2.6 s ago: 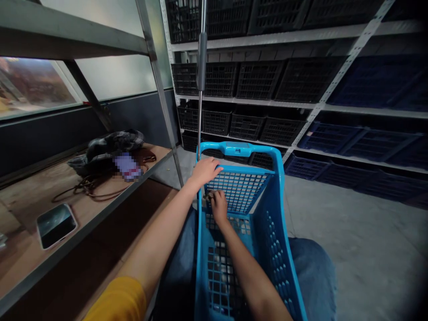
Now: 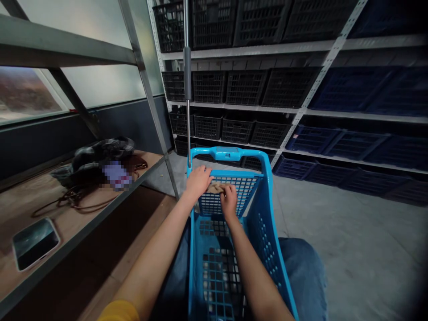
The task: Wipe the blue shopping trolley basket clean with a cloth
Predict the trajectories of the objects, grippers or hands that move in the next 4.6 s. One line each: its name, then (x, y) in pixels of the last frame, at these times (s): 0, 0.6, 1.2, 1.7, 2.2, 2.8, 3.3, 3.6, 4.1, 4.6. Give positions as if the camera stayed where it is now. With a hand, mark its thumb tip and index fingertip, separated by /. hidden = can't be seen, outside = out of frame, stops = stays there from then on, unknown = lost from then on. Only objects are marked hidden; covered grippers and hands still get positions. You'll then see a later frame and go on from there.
beige cloth: (215, 188) (213, 199) (217, 196) (216, 204) (214, 210) (214, 217) (214, 215) (213, 207) (218, 197) (220, 205)
right hand: (224, 193)/(219, 187) (224, 202)/(220, 198) (226, 197)/(222, 194) (225, 206)/(221, 203) (224, 210)/(220, 207) (222, 216)/(218, 214) (221, 214)/(217, 212) (220, 205)/(216, 202) (225, 199)/(221, 196) (227, 204)/(224, 200)

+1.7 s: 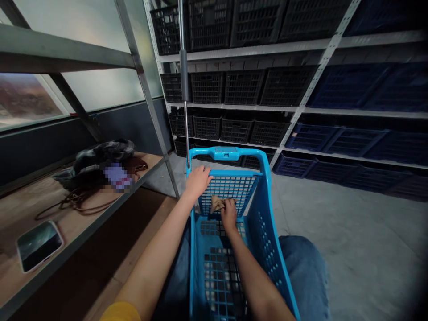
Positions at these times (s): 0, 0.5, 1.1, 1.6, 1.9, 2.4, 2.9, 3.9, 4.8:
beige cloth: (216, 204) (214, 210) (214, 218) (214, 215) (213, 208) (218, 197) (219, 205) (220, 208) (220, 187)
right hand: (225, 206)/(221, 203) (224, 210)/(219, 207) (223, 216)/(218, 214) (221, 214)/(217, 213) (220, 205)/(216, 202) (224, 199)/(220, 196) (227, 204)/(223, 200) (228, 206)/(225, 204) (230, 190)/(228, 188)

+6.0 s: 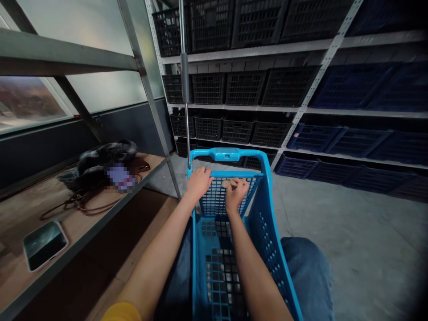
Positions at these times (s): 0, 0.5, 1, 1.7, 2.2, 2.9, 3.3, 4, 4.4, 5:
beige cloth: (229, 184) (222, 188) (243, 195) (242, 205) (242, 206) (236, 197) (239, 206) (243, 208) (244, 206) (240, 196)
right hand: (232, 187)/(232, 181) (229, 191)/(225, 183) (242, 197)/(246, 193) (236, 204)/(240, 204) (236, 203)/(238, 202) (236, 199)/(238, 196) (238, 203)/(239, 201) (240, 208)/(246, 209) (243, 206)/(244, 206) (239, 200)/(240, 195)

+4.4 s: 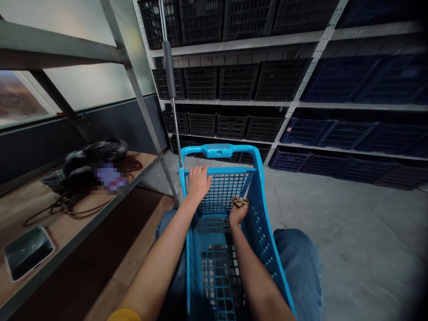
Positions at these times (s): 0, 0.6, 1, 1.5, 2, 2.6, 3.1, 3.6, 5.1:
beige cloth: (239, 202) (235, 192) (236, 191) (233, 188) (225, 209) (229, 213) (229, 211) (230, 207) (201, 205)
left hand: (211, 176)/(209, 167) (211, 176)/(209, 166) (211, 177)/(209, 167) (211, 177)/(209, 167) (211, 177)/(209, 167) (211, 178)/(210, 167) (211, 178)/(209, 167) (209, 180)/(209, 167) (193, 196)/(183, 179)
right hand: (238, 201)/(239, 201) (234, 196)/(235, 191) (235, 195)/(241, 189) (234, 190)/(235, 185) (227, 212)/(226, 207) (231, 212)/(230, 209) (231, 212)/(230, 208) (230, 208)/(231, 204) (203, 210)/(200, 206)

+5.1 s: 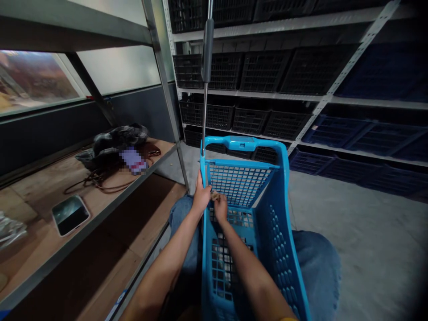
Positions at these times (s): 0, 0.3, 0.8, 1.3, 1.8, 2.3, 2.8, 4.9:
beige cloth: (215, 195) (243, 197) (255, 203) (217, 185) (247, 192) (214, 179) (220, 180) hidden
right hand: (216, 201)/(213, 196) (246, 201)/(246, 197) (253, 203)/(255, 200) (214, 193)/(210, 188) (247, 196)/(252, 188) (212, 188)/(208, 184) (222, 184)/(218, 179) (210, 209)/(208, 207)

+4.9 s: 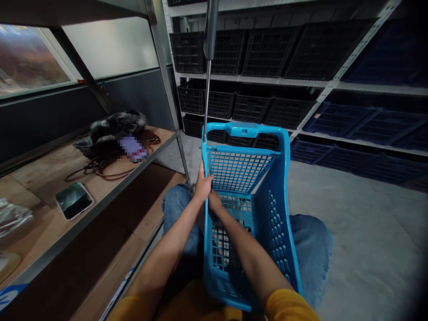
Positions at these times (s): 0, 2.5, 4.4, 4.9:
beige cloth: hidden hidden (227, 196) (239, 195)
left hand: (212, 175)/(203, 158) (209, 175)/(201, 159) (233, 165)/(238, 149) (231, 165)/(236, 149)

